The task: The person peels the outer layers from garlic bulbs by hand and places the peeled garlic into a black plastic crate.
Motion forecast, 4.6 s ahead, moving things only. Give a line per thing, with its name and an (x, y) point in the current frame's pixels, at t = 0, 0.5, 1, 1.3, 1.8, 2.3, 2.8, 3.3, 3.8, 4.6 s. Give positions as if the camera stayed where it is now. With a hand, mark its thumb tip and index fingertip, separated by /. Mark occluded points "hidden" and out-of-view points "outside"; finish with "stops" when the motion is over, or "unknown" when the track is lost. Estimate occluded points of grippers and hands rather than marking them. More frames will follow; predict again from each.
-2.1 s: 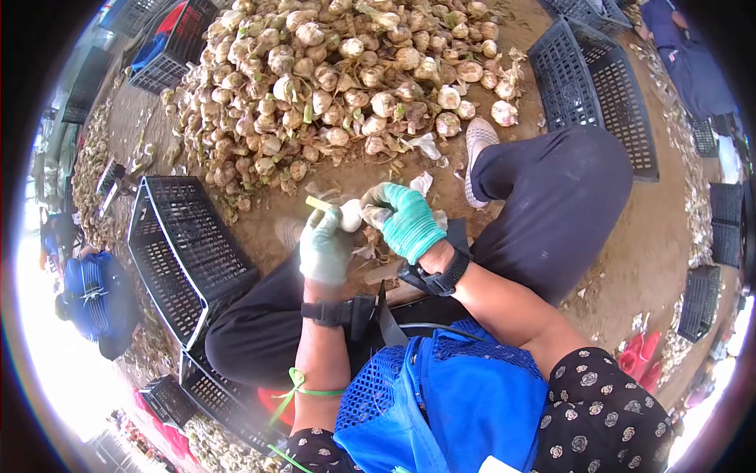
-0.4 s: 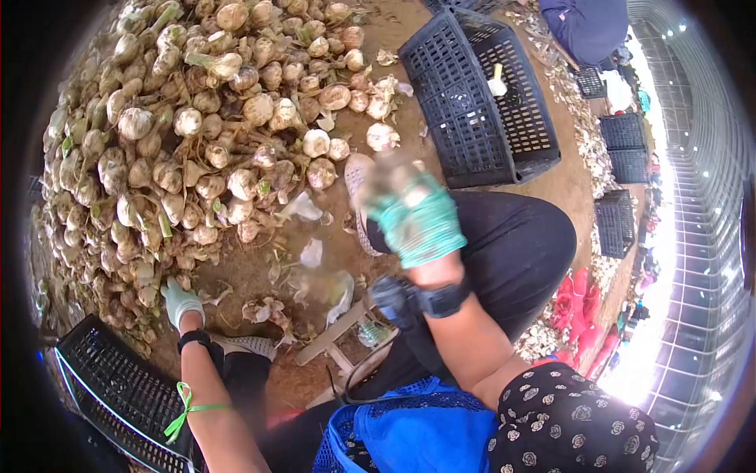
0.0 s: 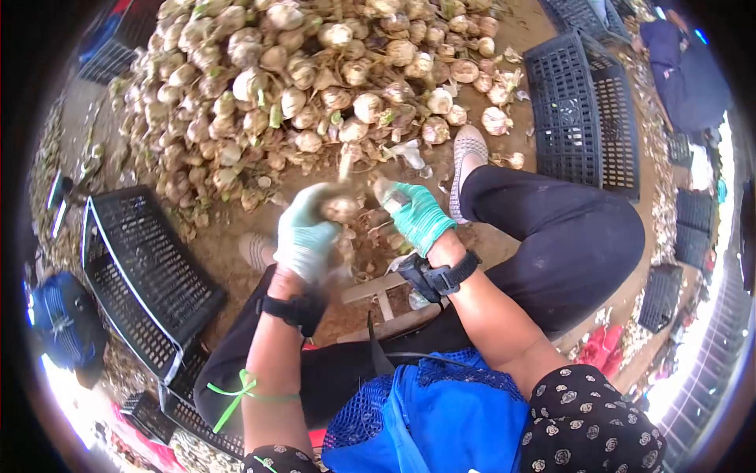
small garlic bulb with green stem: (340, 208) (349, 273) (357, 293) (338, 292) (325, 264) (327, 265) (337, 295) (342, 281) (348, 290) (344, 281)
left hand: (339, 224)/(338, 188) (378, 291)/(353, 248) (377, 305)/(355, 262) (362, 304)/(336, 260) (327, 273)/(344, 254) (309, 257)/(334, 243) (347, 307)/(328, 264) (358, 300)/(338, 259) (358, 307)/(341, 258) (358, 301)/(335, 258)
right hand: (376, 190)/(372, 196) (360, 253)/(359, 239) (361, 278)/(361, 270) (367, 285)/(353, 268) (361, 257)/(356, 243) (364, 282)/(354, 264) (366, 251)/(353, 238) (361, 284)/(360, 263) (375, 250)/(367, 237) (369, 280)/(368, 266)

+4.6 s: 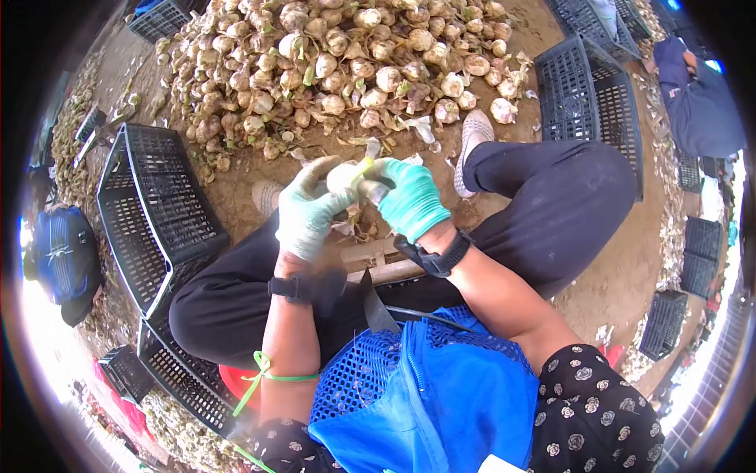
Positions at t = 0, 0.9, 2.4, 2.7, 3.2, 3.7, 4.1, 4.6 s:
small garlic bulb with green stem: (344, 180) (333, 179) (531, 68) (565, 36) hidden hidden hidden hidden
small garlic bulb with green stem: hidden hidden hidden hidden (391, 140) (370, 168) (363, 182) (357, 182)
left hand: (353, 189)/(340, 161) (320, 167)/(328, 159) (278, 151)/(259, 154) (271, 152)/(270, 151) (398, 155)/(386, 125) (384, 177)/(368, 147) (376, 190)/(362, 164) (371, 197)/(357, 167)
right hand: (366, 185)/(367, 175) (358, 173)/(361, 150) (528, 81)/(514, 76) (467, 86)/(460, 80) (393, 117)/(398, 121) (378, 153)/(380, 153) (378, 174)/(368, 166) (375, 174)/(375, 167)

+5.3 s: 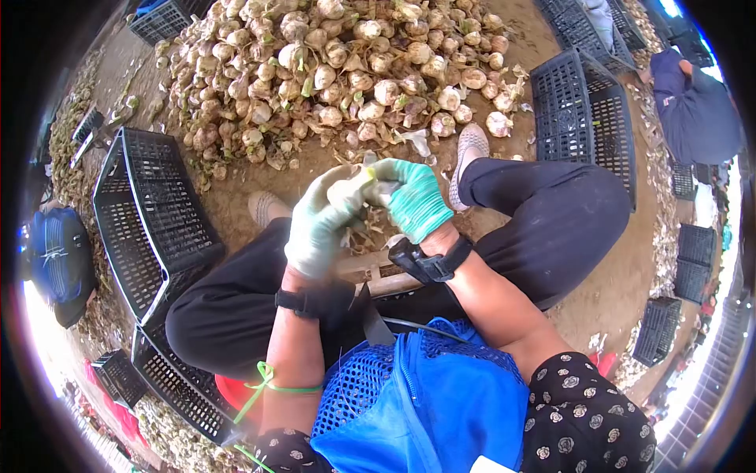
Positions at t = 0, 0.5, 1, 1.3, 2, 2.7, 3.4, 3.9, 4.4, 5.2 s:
small garlic bulb with green stem: (345, 193) (347, 181) (347, 190) (353, 197) (354, 197) (355, 198) (356, 207) (354, 207) (355, 191) (348, 195)
left hand: (355, 198)/(352, 171) (341, 187)/(334, 166) (340, 191)/(346, 174) (337, 192)/(348, 178) (346, 192)/(349, 176) (345, 191)/(351, 176) (343, 196)/(355, 180) (342, 194)/(355, 182) (350, 190)/(354, 171) (322, 188)/(350, 164)
right hand: (367, 188)/(363, 179) (366, 194)/(360, 183) (398, 177)/(397, 169) (383, 186)/(372, 170) (380, 192)/(378, 184) (379, 200)/(378, 191) (368, 204)/(369, 202) (373, 204)/(372, 202) (374, 199)/(370, 195) (393, 178)/(396, 164)

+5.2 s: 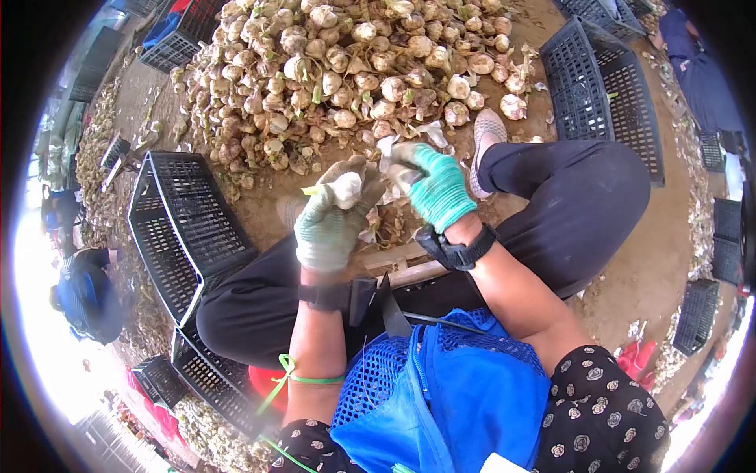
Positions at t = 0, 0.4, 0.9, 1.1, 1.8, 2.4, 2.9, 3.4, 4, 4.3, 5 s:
small garlic bulb with green stem: (346, 189) (361, 198) (420, 140) (556, 77) hidden hidden hidden hidden hidden hidden hidden
garlic bulb with short stem: hidden hidden hidden hidden (397, 134) (380, 177) (372, 188) (366, 184) (356, 181) (339, 185) (348, 189)
left hand: (319, 186)/(348, 161) (318, 183)/(352, 181) (379, 148)/(389, 140) (378, 141)/(372, 134) (394, 126)/(389, 126) (390, 190)/(380, 157) (352, 176)/(370, 165) (348, 176)/(367, 167) (323, 185)/(339, 164) (342, 179)/(333, 161) (314, 166)/(345, 165)
right hand: (390, 169)/(393, 156) (393, 181)/(394, 177) (424, 154)/(423, 132) (551, 104)/(535, 86) (442, 123)/(437, 121) (393, 168)/(393, 165) (394, 177)/(396, 174) (388, 172)/(380, 174) (385, 167)/(380, 163) (369, 185)/(364, 179) (372, 188)/(370, 175)

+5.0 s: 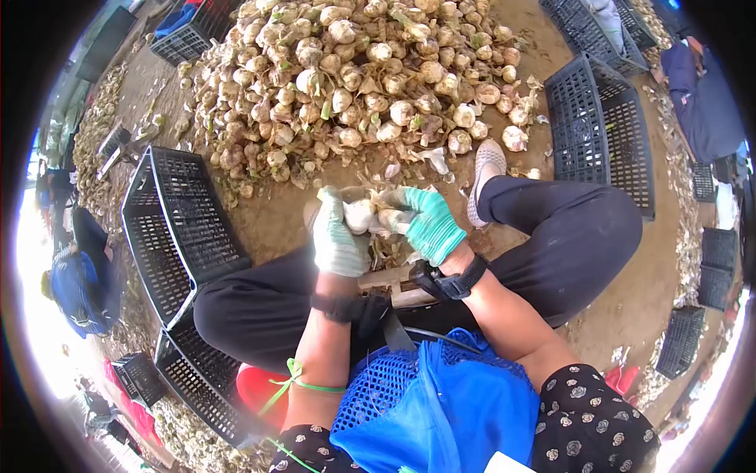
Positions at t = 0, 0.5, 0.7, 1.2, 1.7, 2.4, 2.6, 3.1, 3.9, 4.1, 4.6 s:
garlic bulb with short stem: (358, 214) (340, 216) (342, 214) (371, 229) (368, 215) (306, 196) (347, 191) (608, 102) hidden hidden hidden
large garlic bulb with long stem: (389, 132) (389, 132) (389, 132) (389, 132) (389, 132) (389, 132) (389, 132) (389, 132) (400, 205) (383, 216) (383, 201)
left hand: (327, 189)/(356, 190) (316, 192)/(341, 201) (308, 186)/(346, 186) (358, 195)/(379, 188) (341, 186)/(356, 189) (274, 184)/(306, 169) (314, 163)/(348, 160) (392, 124)/(389, 138) (417, 209)/(406, 166) (395, 233)/(389, 187) (399, 222)/(367, 180)
right hand: (383, 216)/(380, 202) (380, 300)/(366, 288) (380, 260)/(372, 241) (375, 223)/(368, 207) (400, 214)/(391, 198) (383, 257)/(373, 238) (381, 220)/(392, 165) (577, 133)/(563, 121) (414, 174)/(414, 179) (400, 199)/(403, 197) (409, 200)/(412, 193)

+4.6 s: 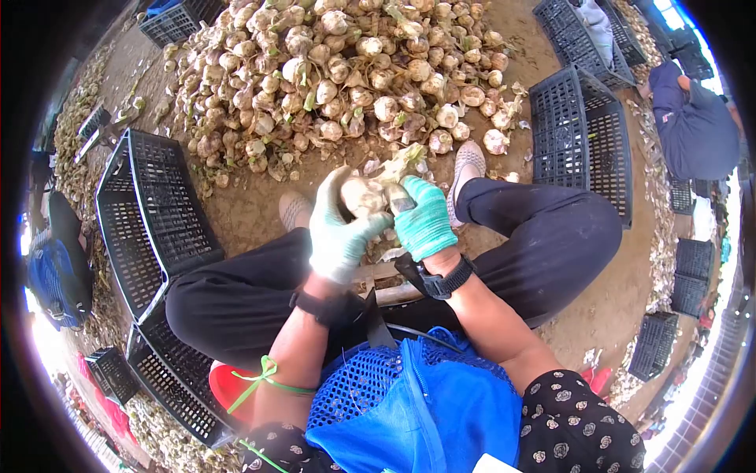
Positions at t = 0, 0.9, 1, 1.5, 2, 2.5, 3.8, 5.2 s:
large garlic bulb with long stem: (363, 196) (351, 193) (342, 210) (286, 226) (104, 222) hidden hidden hidden
large garlic bulb with thick stem: (385, 109) (385, 109) (385, 109) (385, 109) (385, 109) (388, 101) (375, 194) (341, 203)
left hand: (383, 217)/(352, 173) (316, 185)/(347, 172) (324, 190)/(328, 178) (221, 198)/(283, 180) (119, 220)/(133, 173) (389, 112)/(396, 103) (389, 204)/(378, 158) (299, 186)/(344, 182)
right hand: (392, 196)/(396, 189) (384, 196)/(374, 188) (362, 217)/(353, 204) (331, 215)/(304, 177) (335, 215)/(328, 203) (387, 180)/(387, 176) (380, 169)/(386, 176) (390, 183)/(392, 177)

